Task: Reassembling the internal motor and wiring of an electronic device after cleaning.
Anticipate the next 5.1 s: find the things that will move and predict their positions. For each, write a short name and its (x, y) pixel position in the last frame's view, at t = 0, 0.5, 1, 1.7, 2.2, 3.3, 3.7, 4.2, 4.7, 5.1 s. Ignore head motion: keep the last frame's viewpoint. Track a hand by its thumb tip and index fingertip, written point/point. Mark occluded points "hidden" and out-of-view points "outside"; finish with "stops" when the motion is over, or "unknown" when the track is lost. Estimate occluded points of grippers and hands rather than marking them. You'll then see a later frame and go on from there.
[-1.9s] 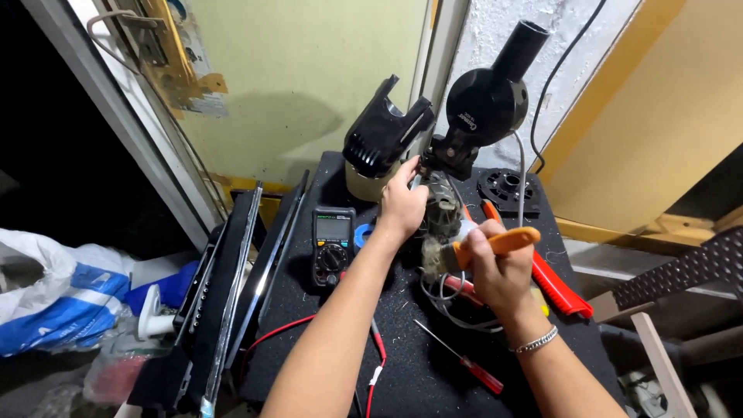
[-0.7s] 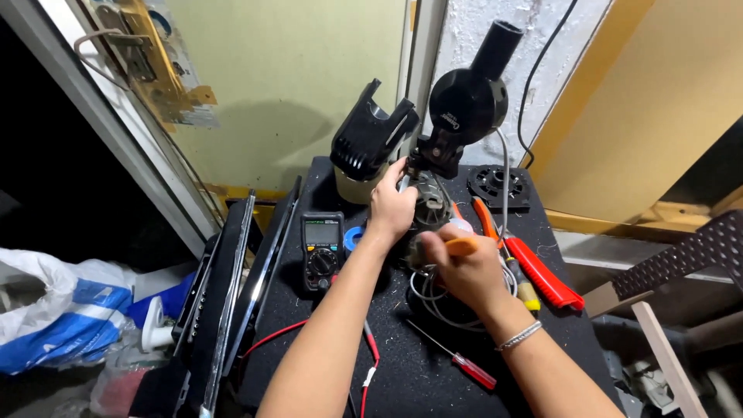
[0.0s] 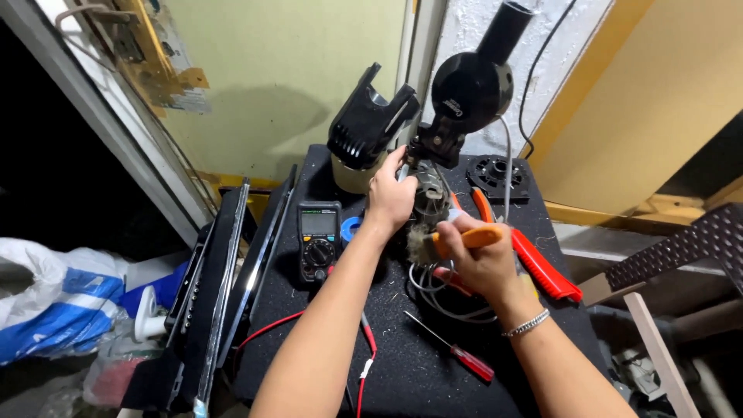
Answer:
orange-handled paintbrush: (455, 242) (542, 188) (501, 207) (482, 220) (483, 218) (484, 230) stops
red utility knife: (541, 266) (541, 266) (541, 266) (541, 266) (541, 266) (559, 246) (574, 249) (581, 239) (599, 207) (581, 203)
left hand: (408, 176)/(404, 146) (410, 174)/(407, 142) (410, 178)/(405, 145) (414, 173)/(406, 142) (413, 172)/(405, 142) (404, 170)/(405, 145) (404, 164)/(407, 145) (399, 153)/(406, 142) (397, 145)/(407, 141) (400, 151)/(404, 143)
right hand: (440, 227)/(444, 250) (530, 176)/(523, 174) (506, 196)/(502, 198) (474, 228)/(479, 211) (492, 223)/(485, 214) (509, 236)/(511, 230) (515, 234)/(523, 225) (506, 232)/(517, 214) (516, 217)/(523, 196) (490, 217)/(497, 192)

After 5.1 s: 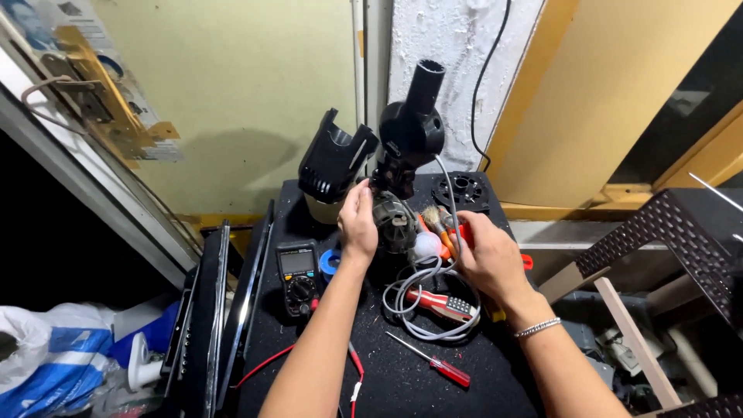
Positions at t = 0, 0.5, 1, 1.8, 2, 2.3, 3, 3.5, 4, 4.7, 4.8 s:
red utility knife: (490, 246) (448, 214) (446, 216) (452, 217) (453, 217) (448, 218) (465, 219) (475, 220) (478, 227) (508, 190) (465, 200)
left hand: (365, 186)/(368, 177) (366, 188)/(368, 177) (372, 189)/(371, 179) (372, 194)/(372, 178) (369, 196)/(371, 179) (371, 200)/(372, 178) stops
right hand: (452, 236)/(455, 213) (417, 225)/(409, 212) (413, 223)/(404, 215) (421, 223)/(411, 212) (420, 223)/(410, 211) (416, 226)/(406, 213) (429, 221)/(422, 204) (440, 217)/(438, 197) (447, 226)/(439, 203) (513, 175)/(523, 157) (471, 193)/(475, 169)

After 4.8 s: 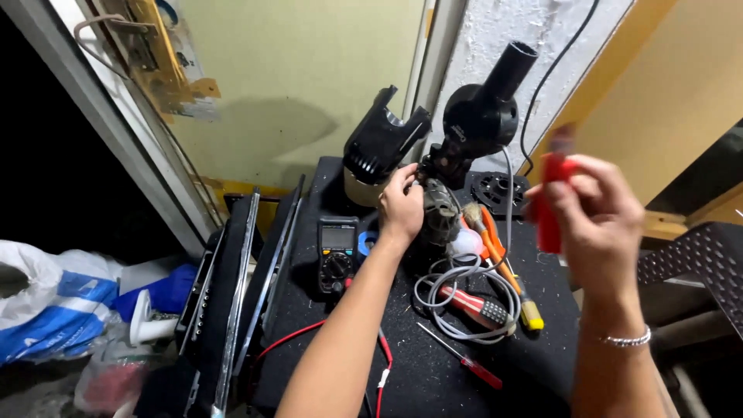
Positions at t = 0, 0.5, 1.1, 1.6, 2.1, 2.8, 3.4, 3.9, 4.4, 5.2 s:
red utility knife: (554, 193) (493, 204) (452, 198) (455, 200) (453, 198) (459, 196) (461, 194) (455, 199) (590, 277) (520, 244)
right hand: (554, 187)/(561, 163) (493, 214)/(502, 206) (469, 190)/(478, 207) (469, 198)/(476, 207) (471, 188)/(476, 204) (476, 185)/(479, 203) (474, 189)/(483, 206) (470, 193)/(469, 206) (592, 301)/(579, 261) (512, 252)/(511, 230)

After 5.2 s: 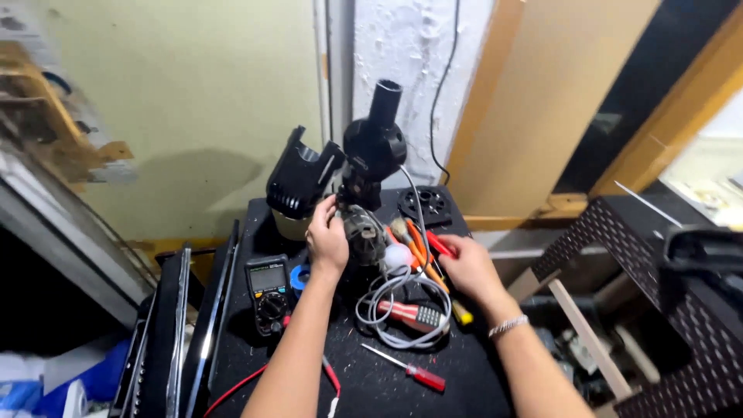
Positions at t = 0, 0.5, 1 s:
right hand: (438, 256)/(434, 237) (435, 256)/(431, 248) (425, 260)/(426, 261)

